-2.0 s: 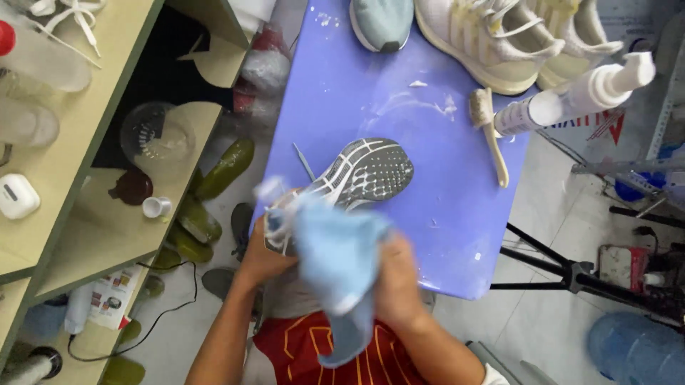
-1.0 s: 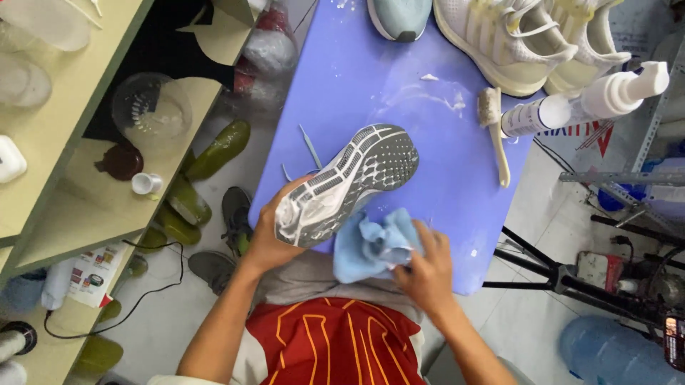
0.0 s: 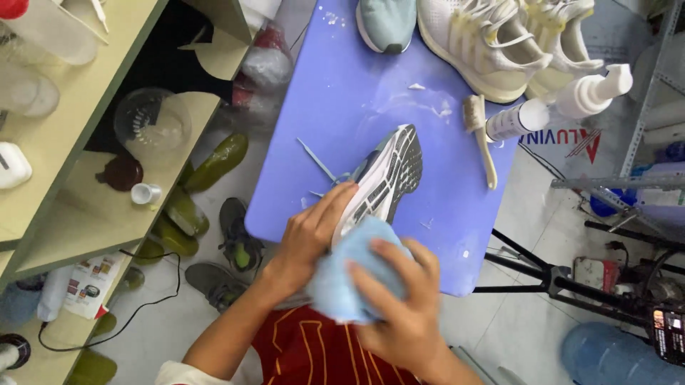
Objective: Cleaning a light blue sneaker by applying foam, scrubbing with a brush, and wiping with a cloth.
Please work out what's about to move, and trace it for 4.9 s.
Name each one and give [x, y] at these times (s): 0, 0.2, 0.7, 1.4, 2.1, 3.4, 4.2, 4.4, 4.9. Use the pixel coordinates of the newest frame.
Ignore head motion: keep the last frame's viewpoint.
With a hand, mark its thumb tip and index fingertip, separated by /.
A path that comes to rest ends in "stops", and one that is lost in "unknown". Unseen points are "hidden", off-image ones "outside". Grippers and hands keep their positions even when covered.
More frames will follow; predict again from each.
light blue sneaker: [380, 184] [388, 180] [368, 193] [365, 200] [352, 228] [345, 172] [336, 180] [326, 188] [326, 180]
light blue cloth: [355, 273] [334, 240] [427, 156] [399, 198] [372, 178] [434, 203] [373, 90] [378, 117] [378, 221]
left hand: [353, 225]/[354, 188] [359, 236]/[361, 196] [352, 240]/[346, 188] [348, 243]/[341, 194] [345, 255]/[345, 208] [296, 207]/[310, 212] [354, 245]/[289, 179] [347, 218]/[298, 163] [335, 227]/[293, 183]
right hand: [347, 300]/[351, 269] [326, 274]/[327, 233] [435, 130]/[437, 129] [389, 214]/[393, 199] [376, 185]/[381, 176] [455, 219]/[471, 183] [372, 109]/[371, 96] [346, 144]/[343, 146] [370, 230]/[372, 234]

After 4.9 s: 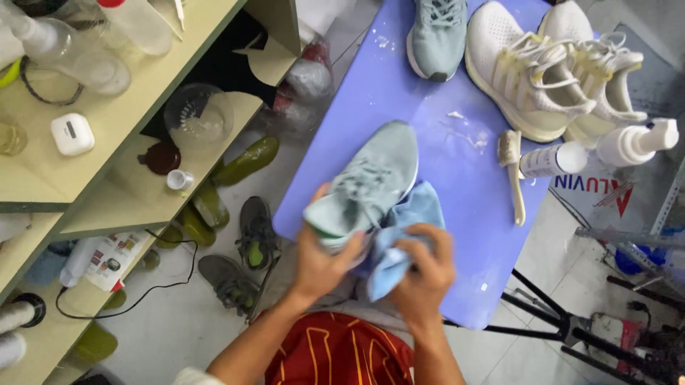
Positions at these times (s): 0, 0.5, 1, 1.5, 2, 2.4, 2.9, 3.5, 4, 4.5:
light blue sneaker: [364, 187] [188, 225] [184, 299] [215, 320] stops
light blue sneaker: [438, 34] [438, 34] [438, 34] [438, 34] [438, 34] [422, 63] [397, 183] [401, 211] [401, 220] [391, 199]
light blue cloth: [405, 235] [439, 226] [438, 221] [475, 199] [424, 137] [440, 226] [477, 240] stops
white foam pump bottle: [592, 153] [592, 153] [592, 153] [592, 153] [592, 153] [592, 153] [632, 124] [415, 276] [410, 288] [400, 272]
left hand: [361, 235]/[327, 187] [206, 258]/[158, 237] [197, 310]/[176, 329] [232, 197]/[222, 216] unknown
right hand: [394, 243]/[396, 247] [429, 253]/[436, 236] [437, 245]/[437, 225] [462, 213]/[477, 197] [402, 159]/[397, 130] [453, 246]/[447, 216] [605, 108]/outside [387, 263]/[392, 218] [383, 286]/[391, 247] [377, 265]/[382, 228]

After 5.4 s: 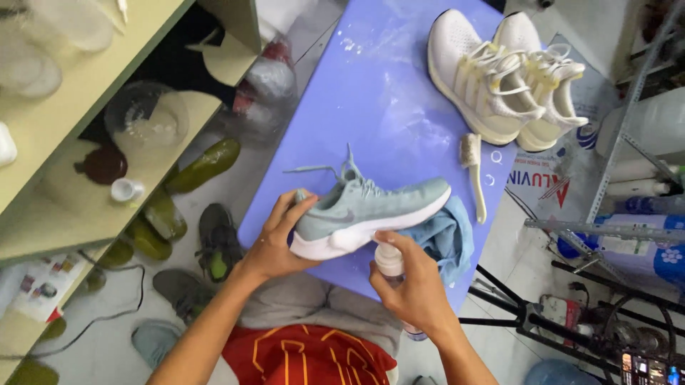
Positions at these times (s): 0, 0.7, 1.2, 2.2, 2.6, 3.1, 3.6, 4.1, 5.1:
light blue sneaker: [369, 214] [356, 215] [357, 205] [358, 210] [374, 206] [370, 210] [357, 214] [365, 219] [362, 231]
white foam pump bottle: [397, 280] [440, 261] [466, 118] [471, 109] stops
cream scrubbing brush: [474, 175] [474, 175] [484, 175] [510, 174] [376, 261] [356, 262] [422, 202] [443, 196] [410, 221]
left hand: [326, 250]/[316, 197] [326, 252]/[307, 195] [330, 242]/[292, 179] [329, 244]/[290, 188] [348, 255]/[319, 207] [352, 262]/[312, 199] [337, 256]/[308, 201] [338, 268]/[317, 205] [340, 269]/[316, 218]
right hand: [376, 264]/[380, 233] [424, 238]/[456, 202] [455, 99]/[552, 71] [510, 194]/[508, 177] [377, 281]/[382, 254] [378, 272]/[371, 248] [422, 230]/[414, 216] [437, 220]/[437, 201] [415, 243]/[414, 225]

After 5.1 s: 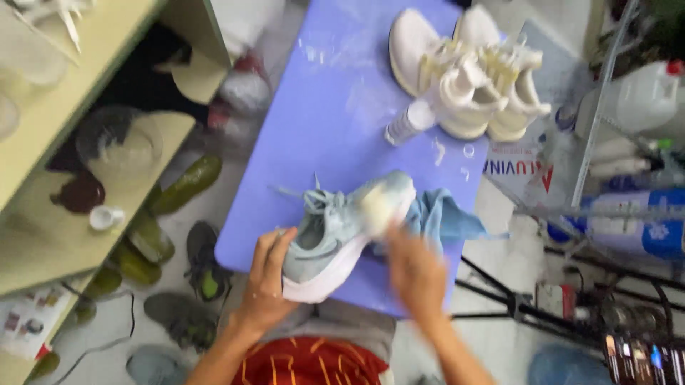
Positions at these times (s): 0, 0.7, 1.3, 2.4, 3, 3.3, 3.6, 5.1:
light blue sneaker: [340, 235] [342, 225] [328, 226] [339, 243] [337, 239] [336, 241] [337, 243] [369, 207]
cream scrubbing brush: [385, 221] [421, 189] [366, 242] [395, 242] [421, 224] [392, 239] [374, 249] [375, 256]
left hand: [320, 275]/[291, 226] [323, 273]/[289, 215] [297, 271]/[277, 219] [292, 274]/[304, 277] [283, 265]/[291, 267] [293, 276]/[297, 284] [294, 275]/[300, 283] [366, 254]/[343, 207]
right hand: [394, 242]/[391, 225] [414, 218]/[418, 237] [381, 258]/[378, 246] [408, 248]/[402, 247] [424, 248]/[423, 224] [412, 259]/[404, 236] [393, 267]/[384, 254] [380, 280]/[381, 270]

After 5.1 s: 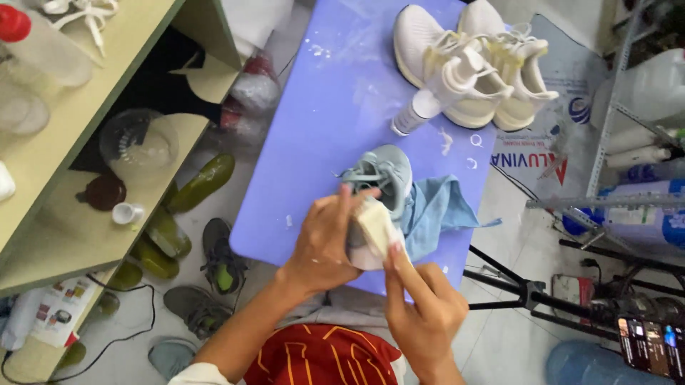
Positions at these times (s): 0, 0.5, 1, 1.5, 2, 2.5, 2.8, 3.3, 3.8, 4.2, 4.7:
light blue sneaker: [378, 192] [375, 201] [366, 201] [346, 198] [340, 187] [335, 201] [322, 198] [326, 202] [347, 213] [326, 203] [325, 198]
cream scrubbing brush: [385, 241] [376, 257] [388, 236] [323, 269] [345, 256] [385, 186] [364, 188] [376, 191] [394, 189] [469, 162] [450, 151]
left hand: [376, 240]/[353, 192] [367, 251]/[323, 190] [357, 258]/[305, 190] [327, 248]/[276, 194] [345, 240]/[277, 187] [327, 250]/[279, 192] [317, 242]/[262, 188] [315, 247]/[265, 192] [320, 263]/[307, 213] [297, 243]/[268, 190] [302, 240]/[259, 182]
right hand: [390, 264]/[391, 253] [383, 275]/[381, 263] [388, 267]/[382, 249] [353, 271]/[338, 257] [360, 268]/[354, 261] [385, 215]/[379, 199] [370, 222]/[363, 203] [383, 211]/[384, 191] [396, 218]/[394, 198] [463, 178]/[469, 156] [377, 236]/[392, 199]

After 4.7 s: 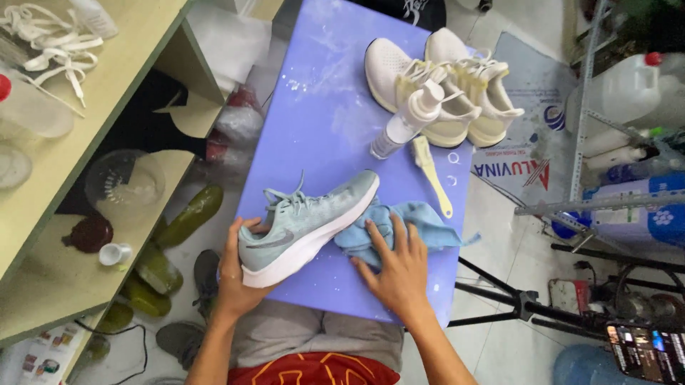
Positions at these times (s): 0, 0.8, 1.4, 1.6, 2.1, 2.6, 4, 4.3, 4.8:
light blue sneaker: [306, 226] [322, 241] [338, 210] [334, 216] [298, 209] [301, 229] [315, 211] [311, 221] [319, 217]
light blue cloth: [398, 228] [346, 193] [314, 335] [439, 281] [376, 264] [326, 243] [379, 245] stops
white foam pump bottle: [407, 123] [407, 123] [407, 123] [407, 123] [407, 123] [407, 123] [412, 252] [411, 262] [380, 260]
left hand: [286, 269]/[238, 216] [320, 282]/[277, 232] [347, 275]/[304, 213] [326, 263]/[296, 215] [280, 259]/[227, 201] [293, 275]/[264, 227] [307, 217]/[295, 219] [318, 223]/[286, 225] [310, 222]/[303, 204]
right hand: [362, 258]/[372, 221] [369, 229]/[359, 216] [378, 345]/[350, 329] [419, 306]/[443, 280] [416, 274]/[404, 257] [343, 274]/[327, 251] [417, 243]/[468, 222] [413, 261]/[462, 248] [352, 241]/[364, 209]

